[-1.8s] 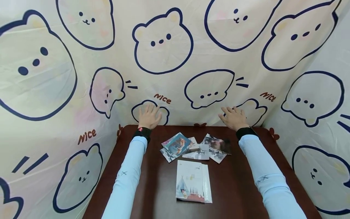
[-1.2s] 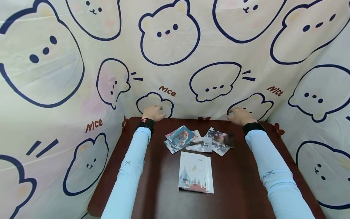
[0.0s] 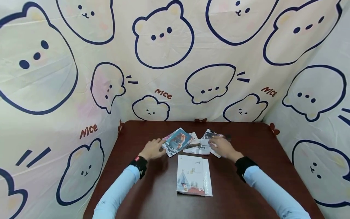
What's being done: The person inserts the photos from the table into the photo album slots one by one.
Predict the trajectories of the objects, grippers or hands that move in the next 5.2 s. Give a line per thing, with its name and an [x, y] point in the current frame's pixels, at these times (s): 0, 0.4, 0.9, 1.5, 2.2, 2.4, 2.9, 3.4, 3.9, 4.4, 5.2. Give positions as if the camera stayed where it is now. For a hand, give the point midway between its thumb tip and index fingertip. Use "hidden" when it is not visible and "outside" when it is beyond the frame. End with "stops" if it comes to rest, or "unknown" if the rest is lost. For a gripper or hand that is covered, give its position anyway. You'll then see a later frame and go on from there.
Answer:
white photo album: [194, 175] [194, 175] [194, 174] [192, 173] [185, 173] [180, 172] [179, 174] stops
blue hamster photo: [178, 140] [178, 140] [178, 140] [178, 140] [178, 140] [178, 140] [178, 140] [178, 140] [178, 140] [178, 141] [185, 136]
left hand: [173, 145] [189, 180] [192, 187] [188, 177] [168, 155] [161, 155] [157, 162] [165, 168] [189, 174] [192, 180] [178, 158]
right hand: [215, 144] [203, 162] [203, 160] [197, 151] [177, 164] [175, 175] [192, 172] unknown

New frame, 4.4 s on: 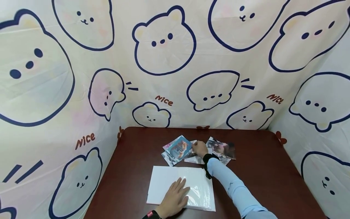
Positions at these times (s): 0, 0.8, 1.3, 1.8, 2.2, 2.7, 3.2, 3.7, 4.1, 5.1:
blue hamster photo: [179, 148] [187, 145] [188, 170] [183, 170] [184, 164] [192, 149] [190, 148] [190, 147] [189, 150] [189, 154]
left hand: [194, 192] [179, 168] [180, 169] [180, 174] [181, 169] [191, 177] [197, 178] stops
right hand: [198, 146] [207, 139] [205, 157] [201, 160] [199, 170] [205, 157] [203, 155] [203, 155] [201, 158] [204, 162]

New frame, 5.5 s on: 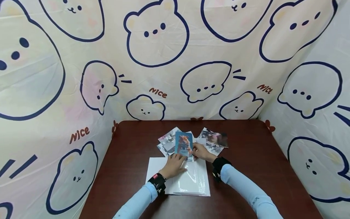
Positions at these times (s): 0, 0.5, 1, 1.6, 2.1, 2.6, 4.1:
left hand: [192, 162] [182, 159] [181, 158] [182, 160] [182, 159] [185, 160] [190, 160]

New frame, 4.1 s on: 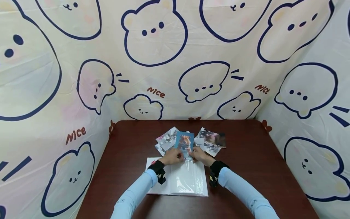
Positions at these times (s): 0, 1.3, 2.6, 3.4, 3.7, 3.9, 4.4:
blue hamster photo: [184, 145] [182, 150] [182, 170] [180, 169] hidden hidden hidden
left hand: [189, 160] [191, 168] [195, 184] [186, 169] [165, 155] [159, 162] [160, 162]
right hand: [194, 152] [193, 145] [193, 154] [188, 151] [172, 165] [169, 175] [178, 174]

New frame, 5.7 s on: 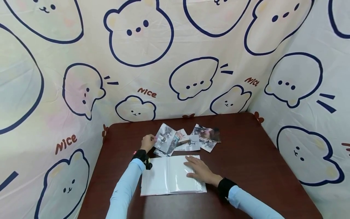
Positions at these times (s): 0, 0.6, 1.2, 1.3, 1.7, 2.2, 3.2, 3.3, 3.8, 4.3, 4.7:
pale gray and pink photo: [165, 138] [170, 144] [180, 138] [180, 138] [176, 138] [174, 140] [177, 144] [178, 144] [178, 144] stops
left hand: [161, 139] [168, 151] [180, 161] [184, 162] [187, 162] [188, 163] [188, 161] [188, 160] [188, 158] [183, 157] [176, 155]
right hand: [190, 170] [188, 148] [193, 142] [192, 141] [189, 141] [188, 144] [192, 147] stops

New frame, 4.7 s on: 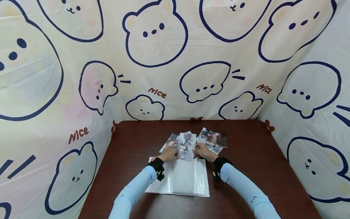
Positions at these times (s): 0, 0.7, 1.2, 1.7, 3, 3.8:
pale gray and pink photo: [187, 147] [186, 147] [186, 146] [185, 146] [184, 153] [184, 160]
left hand: [182, 156] [182, 158] [182, 158] [182, 157] [192, 168] [195, 178]
right hand: [200, 151] [194, 150] [194, 149] [195, 150] [192, 143] [192, 151]

